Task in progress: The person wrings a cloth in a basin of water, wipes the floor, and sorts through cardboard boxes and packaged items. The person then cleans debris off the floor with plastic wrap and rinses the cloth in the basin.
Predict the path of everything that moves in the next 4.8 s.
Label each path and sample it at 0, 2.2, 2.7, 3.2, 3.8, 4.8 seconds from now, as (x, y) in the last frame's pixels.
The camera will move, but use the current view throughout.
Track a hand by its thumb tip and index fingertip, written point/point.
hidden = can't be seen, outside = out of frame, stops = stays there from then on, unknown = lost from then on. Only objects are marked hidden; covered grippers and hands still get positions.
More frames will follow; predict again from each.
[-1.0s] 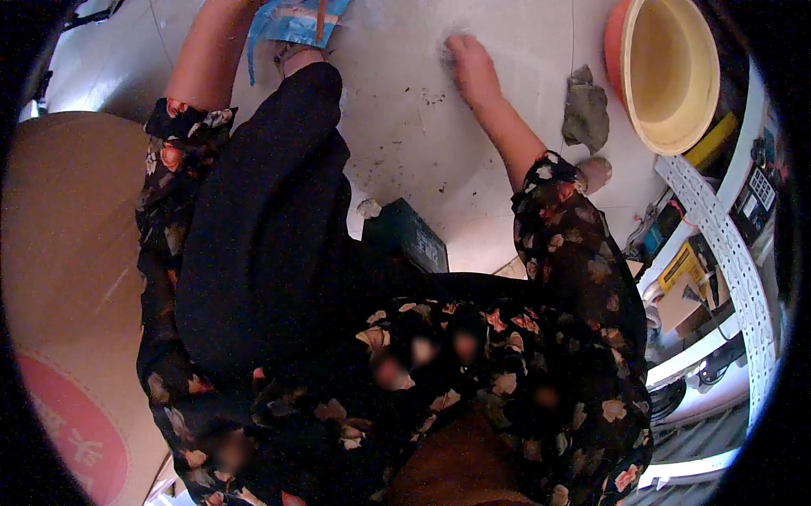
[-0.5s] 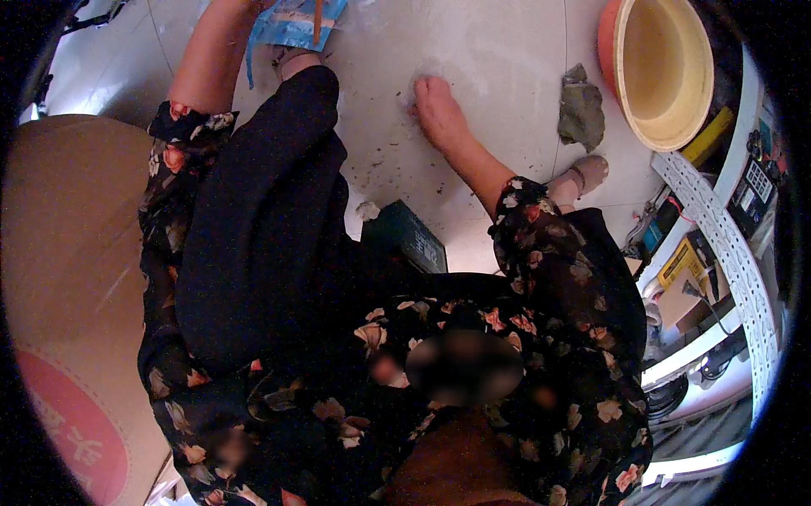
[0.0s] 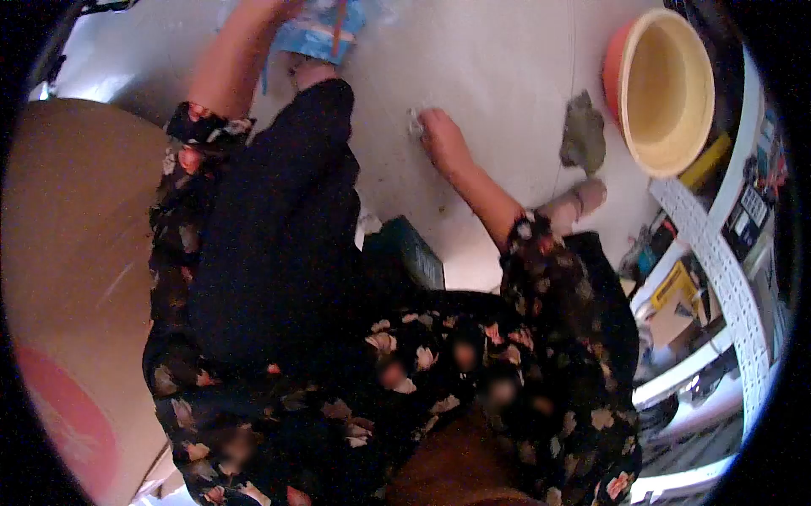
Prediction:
small crumpled clear plastic wrap: (416, 123) hidden (408, 113) (345, 73) hidden hidden
bundle of clear plastic bags and blue packaging: (317, 25) hidden (318, 25) outside outside outside

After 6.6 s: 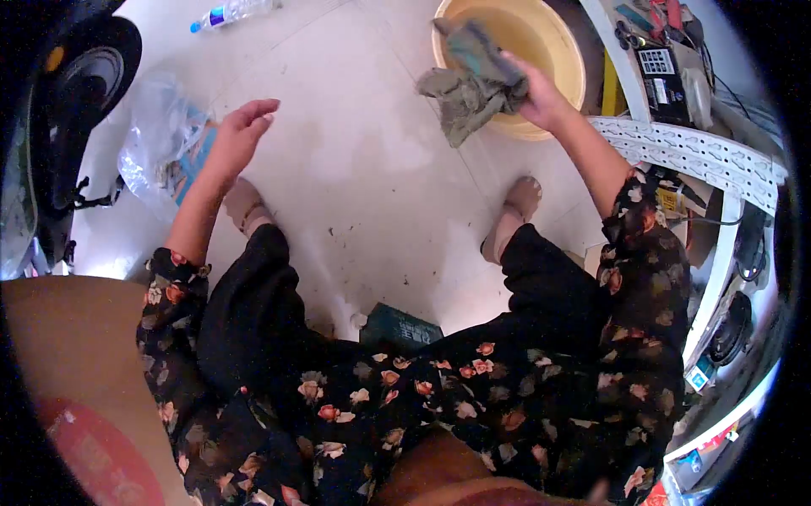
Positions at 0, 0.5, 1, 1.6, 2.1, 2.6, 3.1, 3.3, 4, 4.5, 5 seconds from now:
gray-green striped cloth: (471, 83) (515, 74) (515, 74) (515, 74) (515, 74) (331, 107) (350, 98) (344, 98) (325, 103) (327, 110) (359, 99)
yellow and orange plastic basin: (509, 63) (509, 63) (490, 66) (350, 98) (324, 119) stops
left hand: (272, 117)/(279, 106) (458, 55)/(437, 47) (424, 84)/(420, 71) (279, 166)/(275, 155) (266, 183)/(256, 175) (347, 145)/(326, 107) (355, 112)/(354, 108) (368, 103)/(358, 92) (289, 100)/(278, 111) (305, 127)/(287, 101) (379, 121)/(361, 98)
right hand: (501, 53)/(480, 56) (563, 100)/(587, 98) (548, 116)/(549, 102) (436, 116)/(432, 94) (406, 119)/(411, 92) (356, 131)/(339, 101) (367, 80)/(343, 89) (358, 89)/(334, 93) (360, 89)/(357, 100) (361, 89)/(372, 86) (372, 69)/(342, 81)

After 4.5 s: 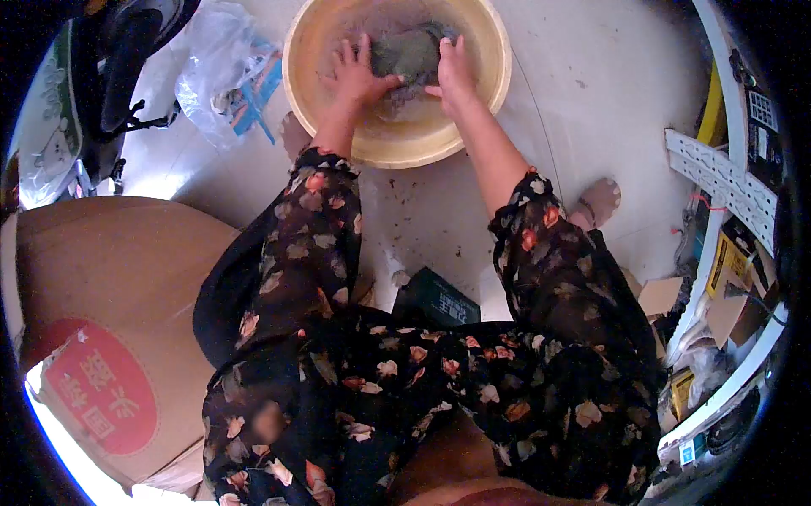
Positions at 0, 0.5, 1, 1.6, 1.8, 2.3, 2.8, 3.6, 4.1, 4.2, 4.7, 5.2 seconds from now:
gray-green striped cloth: (408, 56) (444, 50) (417, 58) (415, 59) (441, 54) (419, 77) (402, 52) (395, 38) (388, 37) (393, 43) (407, 60) (447, 49)
left hand: (381, 70)/(363, 40) (461, 77)/(444, 49) (407, 22)/(397, 27) (400, 69)/(394, 52) (448, 73)/(435, 50) (414, 30)/(406, 39) (386, 45)/(399, 41) (363, 38)/(363, 20) (341, 31)/(330, 19) (349, 39)/(337, 26) (392, 101)/(370, 57) (459, 77)/(453, 50)
right hand: (447, 39)/(461, 39) (461, 19)/(426, 27) (428, 31)/(410, 36) (438, 30)/(435, 40) (447, 25)/(425, 35) (424, 30)/(408, 39) (406, 24)/outside (407, 12)/outside outside (422, 4)/(426, 4) (433, 78)/(428, 32) (456, 18)/(430, 27)

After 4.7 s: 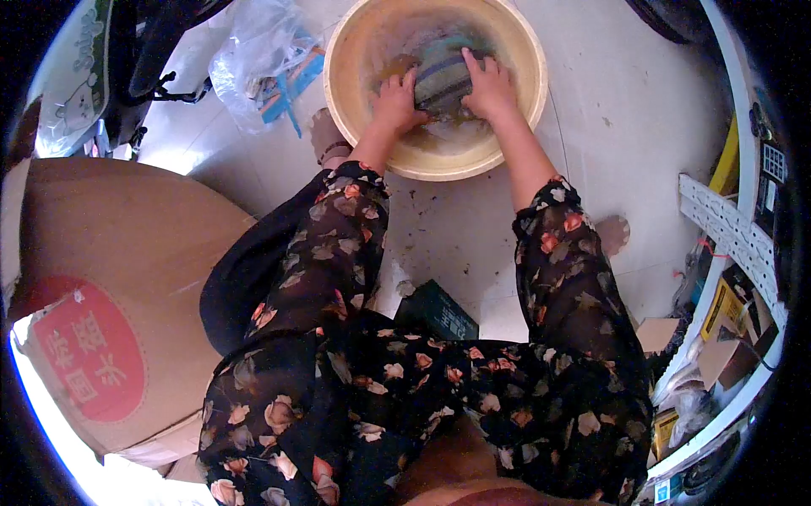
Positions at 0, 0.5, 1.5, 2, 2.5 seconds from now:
gray-green striped cloth: (445, 76) (485, 71) (457, 72) (489, 74) (445, 75)
left hand: (425, 114)/(410, 67) (498, 101)/(495, 74) (428, 86)/(423, 67) (518, 92)/(507, 77) (416, 38)/(408, 49)
right hand: (468, 97)/(471, 52) (500, 43)/(473, 47) (485, 56)/(501, 60) (480, 60)/(455, 57) (471, 50)/(461, 52)

